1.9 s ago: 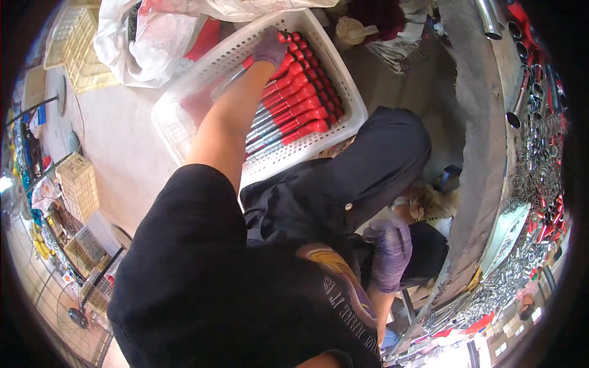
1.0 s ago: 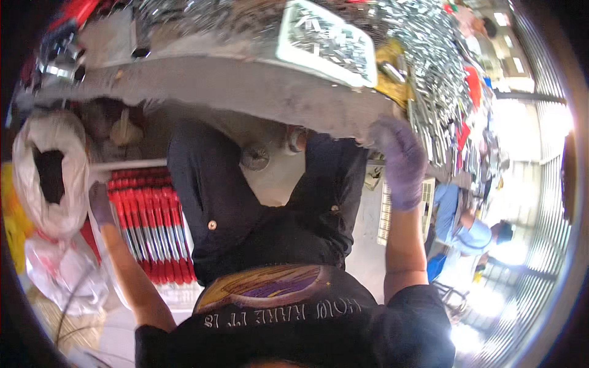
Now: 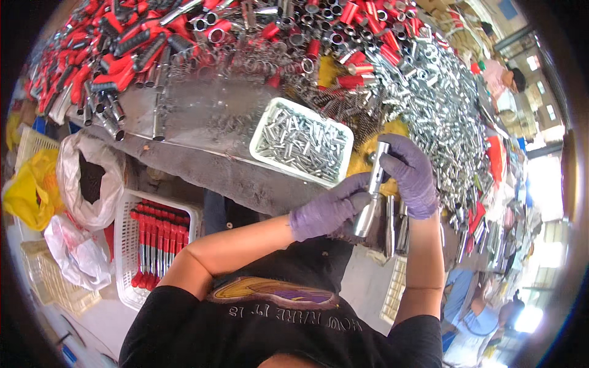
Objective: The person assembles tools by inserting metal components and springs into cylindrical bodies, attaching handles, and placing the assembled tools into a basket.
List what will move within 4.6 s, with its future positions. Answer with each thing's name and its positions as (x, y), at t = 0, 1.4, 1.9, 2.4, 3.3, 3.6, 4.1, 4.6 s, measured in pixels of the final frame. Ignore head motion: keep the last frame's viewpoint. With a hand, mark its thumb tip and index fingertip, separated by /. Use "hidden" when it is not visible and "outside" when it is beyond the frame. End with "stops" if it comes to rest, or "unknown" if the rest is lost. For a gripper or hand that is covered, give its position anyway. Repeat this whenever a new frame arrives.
slotted steel inner barrel: (372, 189) (257, 144) (257, 144) (273, 155) stops
left hand: (371, 199)/(376, 184) (252, 153)/(263, 142) (250, 154)/(263, 142) (267, 170)/(276, 152) (269, 169)/(278, 158) (268, 167)/(276, 157) stops
right hand: (383, 160)/(382, 143) (367, 70)/(363, 77) (384, 68)/(379, 72) (316, 104)/(317, 101) (327, 69)/(323, 65) (314, 59)/(315, 65) (347, 51)/(351, 46) (329, 78)/(335, 72)

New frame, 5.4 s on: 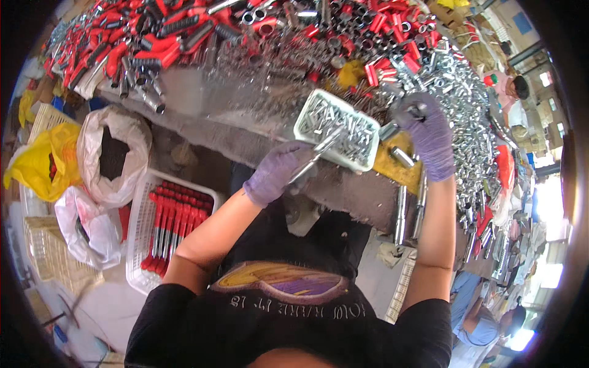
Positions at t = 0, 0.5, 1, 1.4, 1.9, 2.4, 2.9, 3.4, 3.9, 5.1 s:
slotted steel inner barrel: (316, 155) (322, 193) (321, 213) hidden hidden hidden hidden hidden hidden hidden
chrome outer tube: (394, 128) (361, 157) (342, 185) (332, 176) (312, 163) (313, 174) (334, 175) (326, 157) (328, 155) (313, 165)
red cylindrical sleeve: hidden hidden hidden hidden hidden hidden hidden hidden (357, 127) (335, 154)
left hand: (309, 153)/(314, 154) (321, 177)/(322, 188) (337, 185)/(347, 183) (329, 190)/(329, 191) (311, 177)/(312, 179) (318, 182)/(317, 167) (338, 187)/(336, 164) (322, 172)/(320, 160) (332, 172)/(325, 154) (332, 173)/(332, 157)
right hand: (396, 112)/(406, 100) (387, 107)/(386, 113) (355, 144)/(356, 151) (347, 137)/(349, 140) (350, 138)/(351, 133) (321, 175)/(324, 167) (341, 180)/(336, 158) (391, 68)/(397, 70) (359, 131)/(365, 102) (364, 85)/(373, 84)

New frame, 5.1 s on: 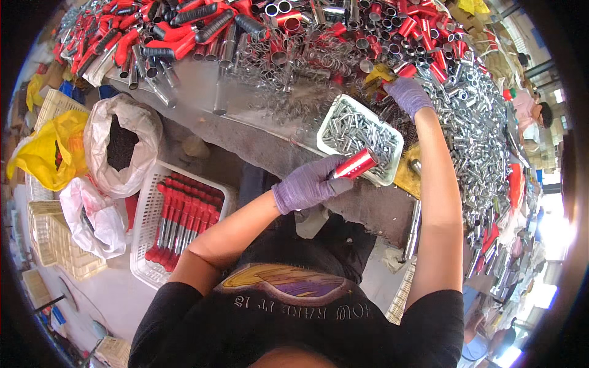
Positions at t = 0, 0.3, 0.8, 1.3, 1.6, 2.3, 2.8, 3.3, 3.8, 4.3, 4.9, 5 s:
chrome outer tube: (331, 175) (325, 175) (328, 175) (330, 186) (262, 193) hidden hidden (371, 193) (370, 199) (365, 195) (357, 204) (360, 201)
red cylindrical sleeve: (355, 165) (351, 164) (351, 164) (353, 176) (280, 179) (229, 190) (361, 172) (396, 196) (395, 203) (396, 201) (388, 213) (391, 210)
dark coil spring: hidden (385, 93) (404, 108) (372, 165) (298, 164) (242, 168) (399, 165) (416, 201) hidden hidden hidden hidden
red and black pistol-grip handle: hidden hidden hidden hidden hidden outside (492, 191) (453, 215) (445, 218) (443, 210) (434, 231) (437, 228)
left hand: (351, 186)/(352, 166) (347, 184)/(348, 166) (346, 185)/(351, 166) (348, 203)/(349, 174) (284, 204)/(282, 176) (236, 206)/(230, 188) (354, 197)/(358, 160) (388, 213)/(394, 187) (381, 216)/(386, 188) (368, 206)/(365, 186) (366, 216)/(366, 196) (365, 217)/(367, 198)
right hand: (387, 90)/(395, 89) (381, 96)/(392, 97) (410, 108)/(407, 94) (374, 165)/(382, 159) (266, 60)/(269, 55) outside (477, 221)/(483, 155) (449, 236)/(456, 205) (435, 233)/(442, 206) (433, 225)/(441, 201) (427, 243)/(435, 215) (428, 242)/(436, 215)

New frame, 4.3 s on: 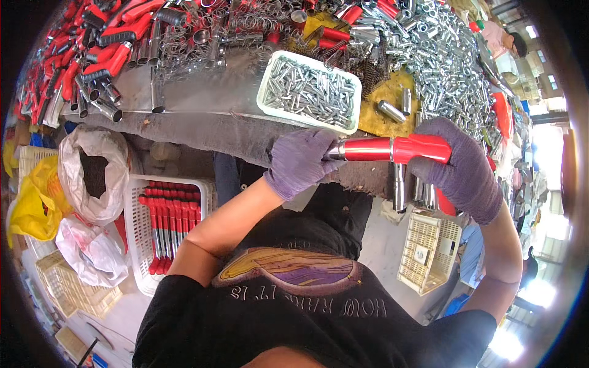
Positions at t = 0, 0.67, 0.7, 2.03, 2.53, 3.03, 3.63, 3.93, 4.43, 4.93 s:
chrome outer tube: (333, 151) (325, 162) (328, 158) (329, 173) (325, 153) (304, 157) (276, 79) (212, 92) (347, 167) (353, 164)
red cylindrical sleeve: (367, 150) (359, 165) (362, 162) (362, 183) (359, 163) (350, 174) (341, 140) (267, 151) hidden hidden
red and black pistol-grip handle: (426, 151) (419, 177) (423, 173) (412, 205) (406, 180) (392, 205) (384, 193) (320, 197) (265, 180) (267, 176)
left hand: (340, 163)/(331, 141) (338, 174)/(334, 152) (338, 176)/(335, 153) (336, 185)/(348, 158) (325, 166)/(325, 141) (312, 167)/(325, 147) (248, 87)/(244, 47) (201, 51)/(203, 82) (356, 183)/(356, 159) (361, 185)/(357, 165)
right hand: (416, 171)/(420, 141) (411, 194)/(415, 158) (413, 193)/(416, 158) (405, 229)/(412, 193) (404, 195)/(411, 172) (391, 214)/(381, 203) (380, 188)/(387, 163) (309, 224)/(308, 166) (420, 93)/(423, 88) (385, 156)/(379, 141)

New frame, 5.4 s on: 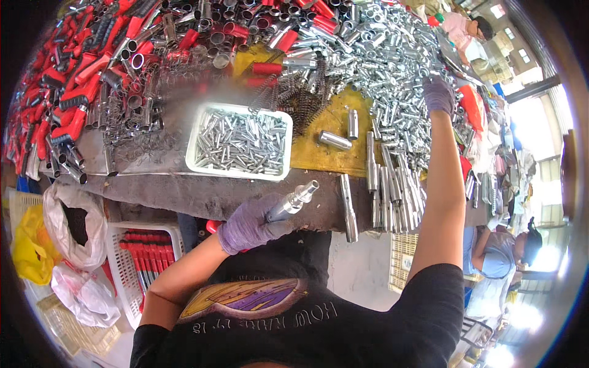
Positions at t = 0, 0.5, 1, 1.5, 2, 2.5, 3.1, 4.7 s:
chrome outer tube: (283, 209) (283, 209) (297, 212) (298, 217) (282, 221) (256, 240) (257, 231) (248, 223)
red and black pistol-grip handle: (214, 226) (211, 231) (207, 227) (209, 224) (216, 235) (292, 260) (285, 248) (304, 265)
narrow steel nozzle: (309, 189) (314, 183) (334, 195) (333, 211) (307, 210) hidden hidden hidden
threaded steel end cap: (427, 77) (396, 108) (332, 171) (307, 222) (299, 213) (246, 234) (246, 225) (231, 214)
left hand: (291, 228)/(287, 207) (293, 224)/(290, 208) (300, 231)/(294, 218) (299, 235)/(300, 217) (292, 236)/(288, 223) (270, 238)/(276, 239) (275, 236)/(280, 242) (227, 197)/(231, 195)
right hand: (427, 79)/(435, 78) (401, 112)/(395, 104) (333, 186)/(330, 171) (303, 233)/(309, 201) (296, 246)/(304, 192) (277, 275)/(281, 251) (275, 257)/(274, 241) (290, 263)/(288, 255)

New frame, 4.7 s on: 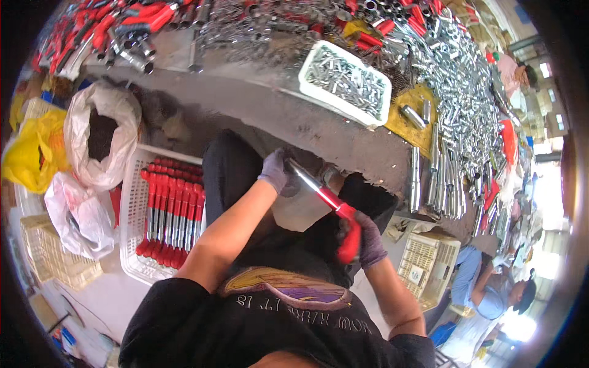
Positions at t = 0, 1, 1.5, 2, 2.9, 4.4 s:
chrome outer tube: (305, 176) (170, 190) (181, 207) (170, 220) hidden hidden
red cylindrical sleeve: (329, 198) (157, 243) (168, 236) (170, 199) (192, 194) hidden
red and black pistol-grip handle: (350, 232) (246, 239) (230, 227) (172, 180) hidden hidden
threaded steel end cap: (290, 162) (147, 184) (157, 200) hidden hidden hidden
slotted steel inner barrel: hidden hidden hidden hidden (364, 134) (328, 115)
left hand: (284, 149)/(288, 148) (126, 158)/(135, 162) (166, 185)/(180, 185) (179, 196)/(182, 193) (369, 143)/(369, 137) (327, 124)/(329, 111)
right hand: (346, 222)/(343, 215) (238, 230)/(238, 212) (234, 235)/(209, 225) (264, 209)/(260, 193) (413, 100)/(410, 91) (376, 32)/(379, 33)

